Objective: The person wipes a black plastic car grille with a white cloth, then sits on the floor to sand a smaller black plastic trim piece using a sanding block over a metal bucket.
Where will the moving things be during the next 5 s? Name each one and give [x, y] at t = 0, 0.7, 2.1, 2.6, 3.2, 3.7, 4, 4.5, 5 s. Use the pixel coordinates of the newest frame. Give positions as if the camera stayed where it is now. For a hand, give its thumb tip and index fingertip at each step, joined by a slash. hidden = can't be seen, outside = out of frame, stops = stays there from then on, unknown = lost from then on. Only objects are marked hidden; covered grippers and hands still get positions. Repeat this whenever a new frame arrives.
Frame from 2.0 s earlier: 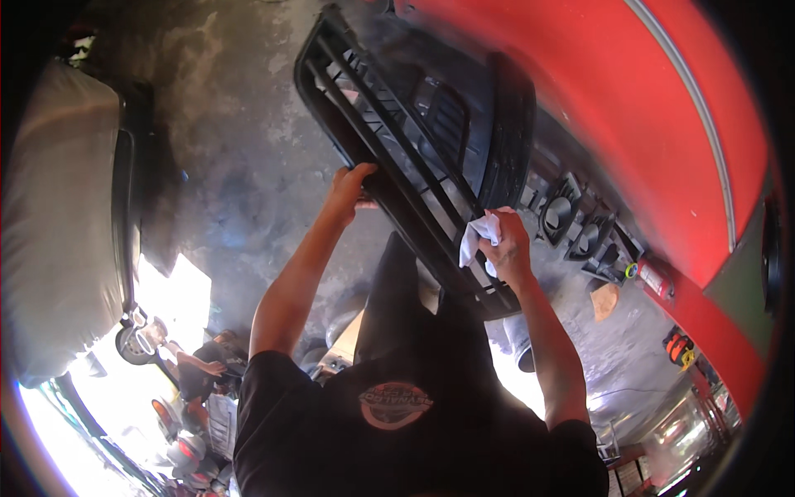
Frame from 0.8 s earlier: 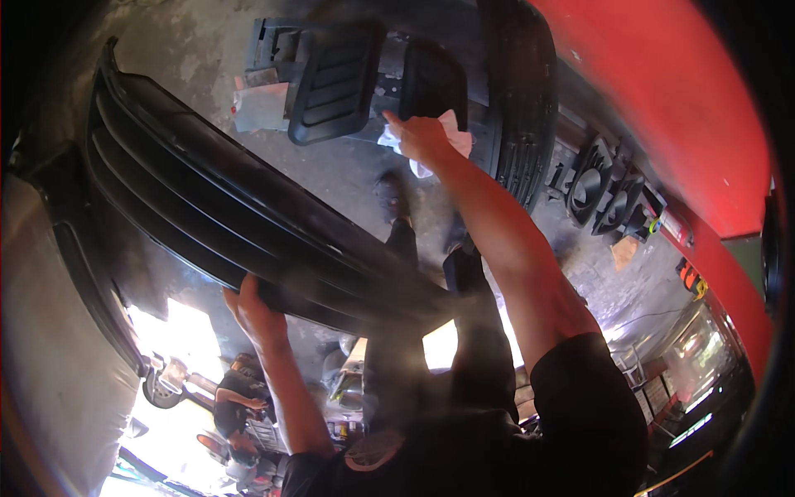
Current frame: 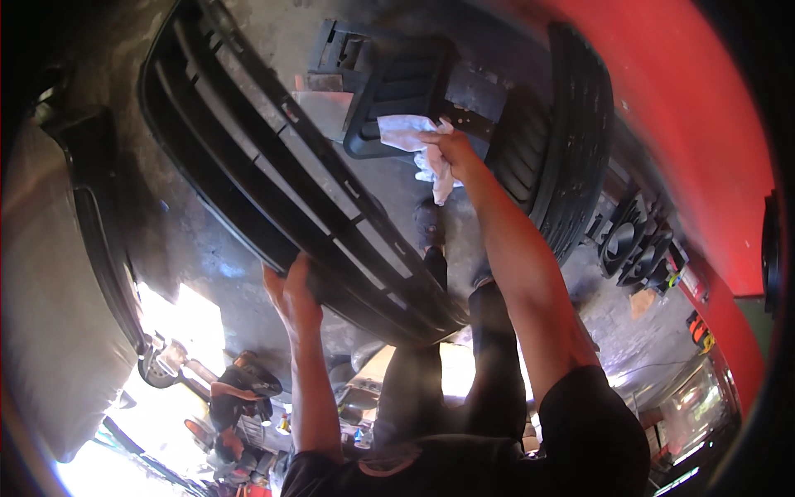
large black slatted car grille: [286, 186] [395, 125] [372, 114] stops
white cloth: [422, 149] [545, 250] [545, 277] [553, 264] [553, 258] [579, 276] [499, 223] [509, 207] [540, 233]
black louvered vent cover: [397, 97] [544, 190] [532, 295] [538, 265] [487, 216] [482, 218] [488, 192] [495, 147] [493, 143]
black louvered vent cover: [518, 147] [518, 147] [518, 147] [518, 147] [518, 147] [518, 147] [514, 152] [514, 142] [550, 174]
long narrow black bumper grille: [574, 137] [574, 137] [574, 137] [574, 137] [543, 185] [569, 208] [584, 208] stops
left hand: [303, 253]/[292, 234] [366, 108]/[354, 94] [502, 345]/[504, 318] [498, 314]/[495, 281] [454, 262]/[439, 231] [447, 263]/[432, 234] [454, 241]/[431, 214] [460, 188]/[441, 167] [451, 158]/[444, 144]
right hand: [420, 135]/[425, 135] [554, 242]/[556, 232] [527, 291]/[538, 267] [561, 268]/[558, 263] [561, 252]/[559, 249] [569, 274]/[573, 267] [509, 208]/[513, 197] [521, 196]/[516, 196] [552, 223]/[552, 220]

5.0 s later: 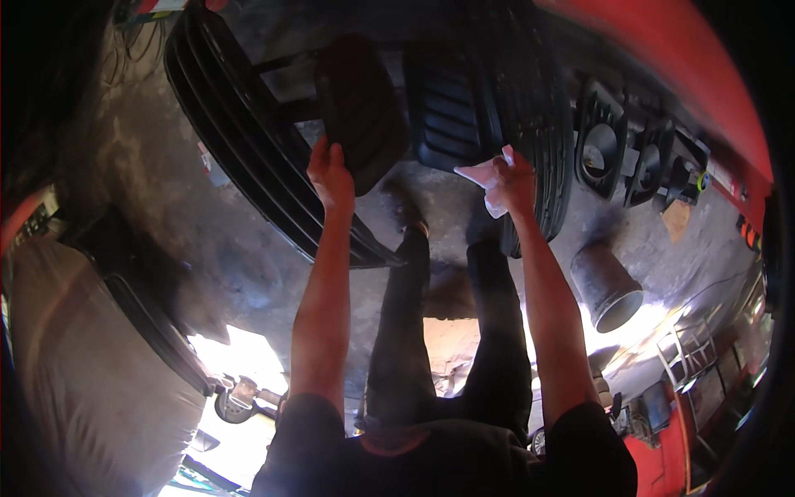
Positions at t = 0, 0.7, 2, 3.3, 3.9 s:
white cloth: [489, 178] [515, 311] [630, 405] [729, 233] [700, 171]
left hand: [334, 146]/[329, 135] [441, 236]/[429, 209] [637, 401]/[637, 386] [660, 298]/[651, 286] [665, 312]/[654, 296]
right hand: [497, 161]/[501, 157] [535, 295]/[519, 280] [633, 410]/[647, 389] [730, 240]/[729, 219] [698, 174]/[703, 159]

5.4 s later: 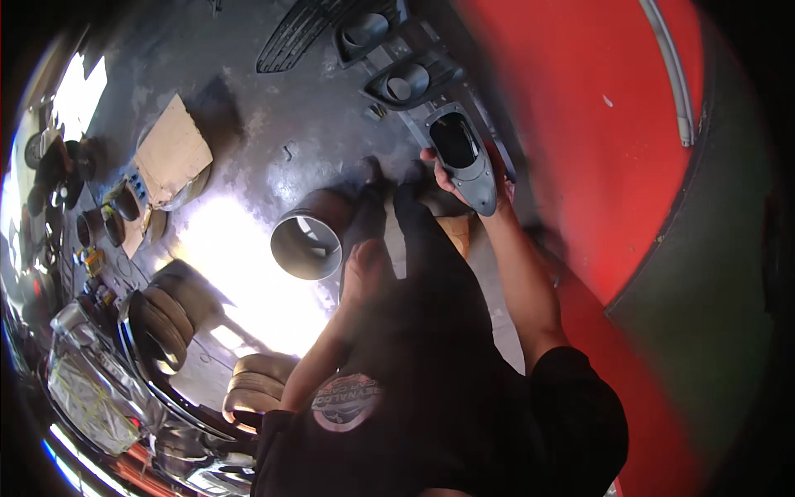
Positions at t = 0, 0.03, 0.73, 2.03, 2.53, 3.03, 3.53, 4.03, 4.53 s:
black fin-shaped plastic trim piece: [462, 155] [460, 159] [339, 362] [317, 397] [334, 388] [302, 359] [300, 364] [277, 347] [279, 345]
left hand: [380, 259]/[376, 241] [381, 257]/[376, 240] [347, 398]/[332, 390] [333, 420]/[317, 416] [298, 413]/[280, 411] [278, 395]/[256, 349] [257, 381]/[255, 338] [237, 361]/[246, 328] [242, 350]/[253, 323]
right hand: [482, 134]/[438, 132] [481, 135]/[434, 136] [345, 350]/[290, 371] [310, 395]/[276, 400] [330, 388]/[282, 390] [294, 384]/[281, 351] [297, 391]/[286, 353] [329, 364]/[318, 340] [396, 309]/[393, 296]

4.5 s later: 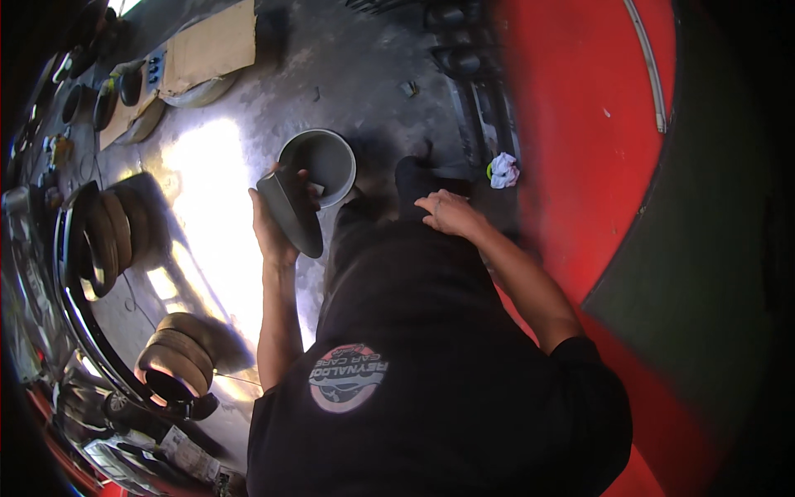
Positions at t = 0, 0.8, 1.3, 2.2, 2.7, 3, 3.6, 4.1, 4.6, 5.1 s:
black fin-shaped plastic trim piece: [291, 211] [340, 213] [392, 250] [279, 228] [297, 240] [309, 234] [323, 215] [332, 213] [333, 210] [358, 233]
left hand: [249, 189]/[281, 162] [298, 205]/[315, 186] [359, 250]/[373, 229] [258, 236]/[263, 217] [278, 251]/[278, 231] [286, 238]/[290, 222] [302, 214]/[309, 205] [313, 208]/[321, 200] [323, 211]/[329, 201] [340, 226]/[347, 216]
right hand: [425, 219]/[422, 208] [405, 241]/[388, 238] [444, 220]/[436, 219] [346, 168]/[347, 167] [346, 162]/[347, 161] [327, 159]/[315, 159] [336, 166]/[334, 174] [342, 187]/[335, 186] [346, 183]/[341, 181] [330, 180]/[323, 183]

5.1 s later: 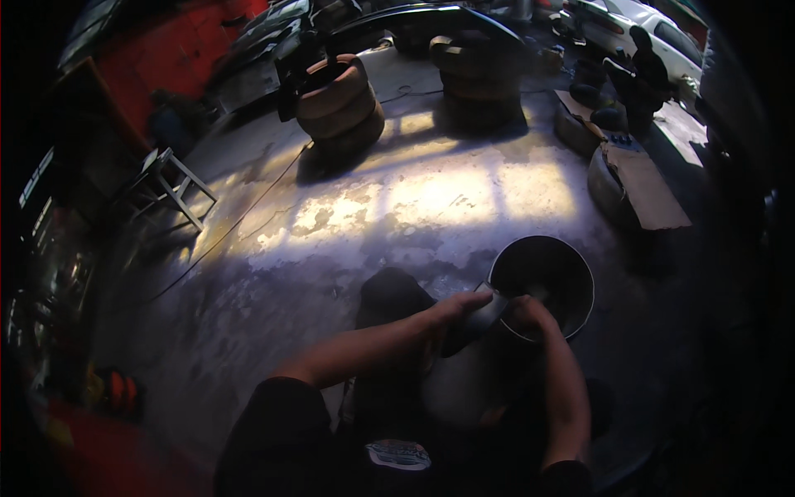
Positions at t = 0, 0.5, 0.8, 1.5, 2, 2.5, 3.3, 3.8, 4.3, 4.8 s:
black fin-shaped plastic trim piece: [473, 319] [488, 283] [491, 268] [503, 273] [509, 281] [509, 287] [518, 288] [506, 297] [520, 296] [526, 298]
dark sandpaper sanding block: hidden hidden hidden [542, 325] [541, 304] [562, 286] [564, 273] [533, 280] [537, 281] [543, 285]
left hand: [497, 287]/[503, 306] [493, 244]/[513, 265] [489, 236]/[511, 252] [500, 236]/[514, 243] [515, 249]/[523, 254] [511, 251]/[523, 262] [522, 252]/[534, 264] [519, 268]/[528, 275] [528, 278]/[534, 266] [535, 264]/[537, 269]
right hand: [520, 312]/[513, 305] [539, 322]/[534, 300] [541, 323]/[527, 306] [533, 334]/[531, 324] [547, 303]/[543, 297] [572, 288]/[565, 286] [563, 275]/[568, 263] [511, 311]/[521, 286] [534, 298]/[539, 276] [541, 300]/[544, 276]

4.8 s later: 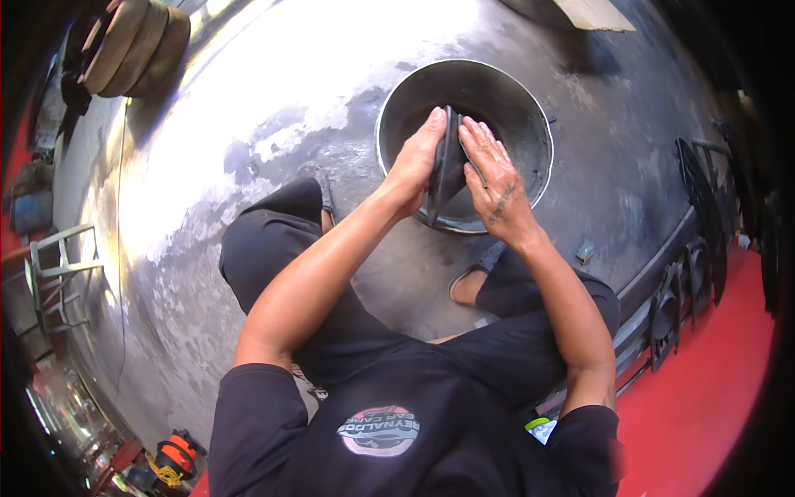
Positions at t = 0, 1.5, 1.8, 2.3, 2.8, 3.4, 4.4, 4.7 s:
black fin-shaped plastic trim piece: [446, 164] [444, 168] [439, 163] [439, 159] [426, 153] [431, 146] [436, 151] [439, 141]
dark sandpaper sanding block: [467, 143] [455, 127] [461, 129] [468, 127] [437, 145] [446, 135] [431, 145] [417, 166]
left hand: [443, 114]/[446, 113] [448, 181]/[456, 132] [441, 173]/[448, 124] [431, 130]/[449, 133] [417, 114]/[443, 130] [420, 110]/[449, 127] [443, 148]/[449, 130] [427, 127]/[442, 127]
right hand: [471, 167]/[464, 128] [469, 170]/[453, 135] [469, 170]/[456, 133] [465, 171]/[461, 130] [440, 190]/[433, 149] [451, 182]/[433, 145] [450, 183]/[434, 143] [438, 207]/[417, 168]

